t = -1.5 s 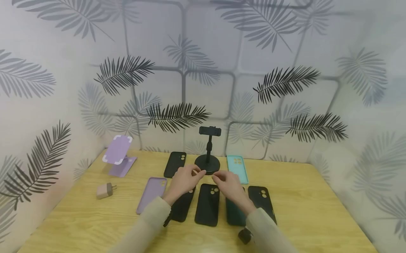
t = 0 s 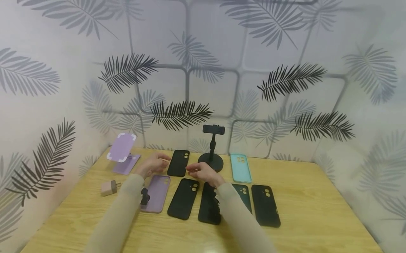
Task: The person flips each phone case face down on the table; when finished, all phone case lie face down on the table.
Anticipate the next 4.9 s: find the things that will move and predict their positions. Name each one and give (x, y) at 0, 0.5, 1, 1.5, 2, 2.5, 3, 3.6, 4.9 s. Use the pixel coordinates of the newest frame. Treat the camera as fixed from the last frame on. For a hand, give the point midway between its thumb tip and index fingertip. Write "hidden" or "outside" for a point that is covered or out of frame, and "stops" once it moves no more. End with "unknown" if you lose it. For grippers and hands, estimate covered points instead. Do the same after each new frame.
left hand: (173, 159) (173, 158) (176, 156) (180, 153) (184, 157) (184, 160) (181, 161) (177, 160) (174, 157)
right hand: (190, 167) (190, 168) (188, 166) (186, 163) (185, 159) (189, 159) (191, 162) stops

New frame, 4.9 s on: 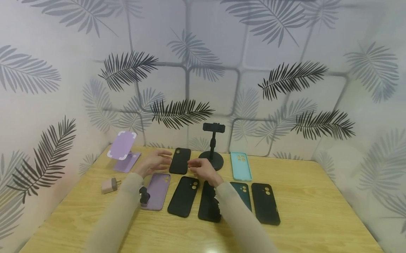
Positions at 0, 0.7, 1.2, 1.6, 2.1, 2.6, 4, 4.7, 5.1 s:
left hand: (175, 155) (163, 166) (154, 175) (155, 179) (157, 173) (160, 169) (164, 174) (158, 175) (156, 176)
right hand: (191, 163) (174, 182) (171, 187) (170, 187) (167, 186) (162, 183) (169, 176) (168, 183) (168, 186)

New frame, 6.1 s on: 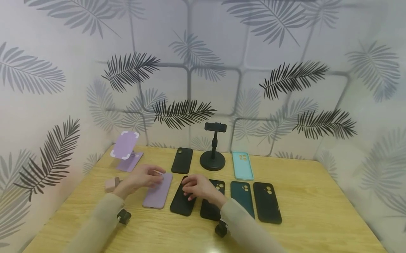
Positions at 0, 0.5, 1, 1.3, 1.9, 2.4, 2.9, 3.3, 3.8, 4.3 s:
black phone case: (185, 197) (185, 197) (185, 197) (185, 195) (183, 193) (181, 191) (183, 190) (183, 190) (184, 188) (186, 188)
left hand: (168, 171) (178, 174) (183, 177) (183, 176) (182, 174) (182, 173) (186, 171) (186, 170) (188, 173) (187, 176)
right hand: (185, 181) (195, 181) (198, 182) (197, 183) (196, 183) (191, 182) (186, 180) (185, 180) (190, 177) (195, 177)

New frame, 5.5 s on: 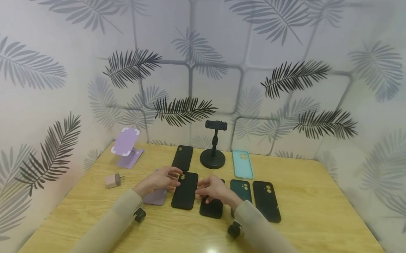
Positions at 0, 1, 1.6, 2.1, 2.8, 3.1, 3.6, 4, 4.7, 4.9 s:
black phone case: (212, 201) (212, 201) (212, 197) (211, 195) (210, 191) (209, 189) (211, 190) stops
left hand: (184, 174) (202, 179) (206, 182) (206, 177) (207, 175) (208, 173) (211, 173) (212, 178) (209, 179) (208, 180)
right hand: (198, 183) (223, 183) (223, 187) (221, 185) (216, 182) (213, 182) (212, 179) (212, 179) (220, 180) (222, 181)

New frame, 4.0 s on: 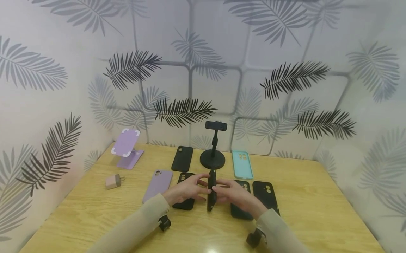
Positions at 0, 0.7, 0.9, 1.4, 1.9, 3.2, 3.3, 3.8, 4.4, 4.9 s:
black phone case: (212, 190) (213, 188) (213, 189) (214, 193) (213, 194) (215, 199) stops
dark teal phone case: (241, 204) (241, 204) (241, 204) (241, 204) (241, 204) (241, 204) (241, 199) (241, 197) (239, 193) (237, 191)
left hand: (212, 179) (209, 180) (208, 180) (207, 180) (208, 181) (229, 184) (231, 184) (232, 182) (230, 176) (233, 175)
right hand: (212, 179) (220, 180) (221, 182) (223, 186) (223, 187) (247, 187) (248, 187) (247, 187) (242, 183) (236, 183)

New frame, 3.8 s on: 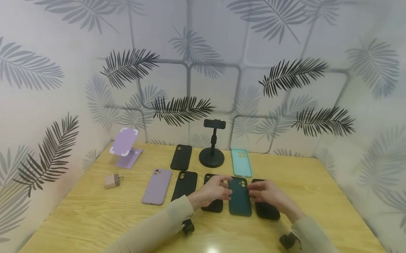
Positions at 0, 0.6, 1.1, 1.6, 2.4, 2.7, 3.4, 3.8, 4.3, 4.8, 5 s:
left hand: (231, 180) (229, 174) (232, 173) (236, 179) (234, 181) (233, 180) (233, 173) (234, 163) (233, 162) stops
right hand: (246, 185) (241, 181) (235, 181) (239, 178) (247, 184) (247, 187) (250, 180) (250, 168) stops

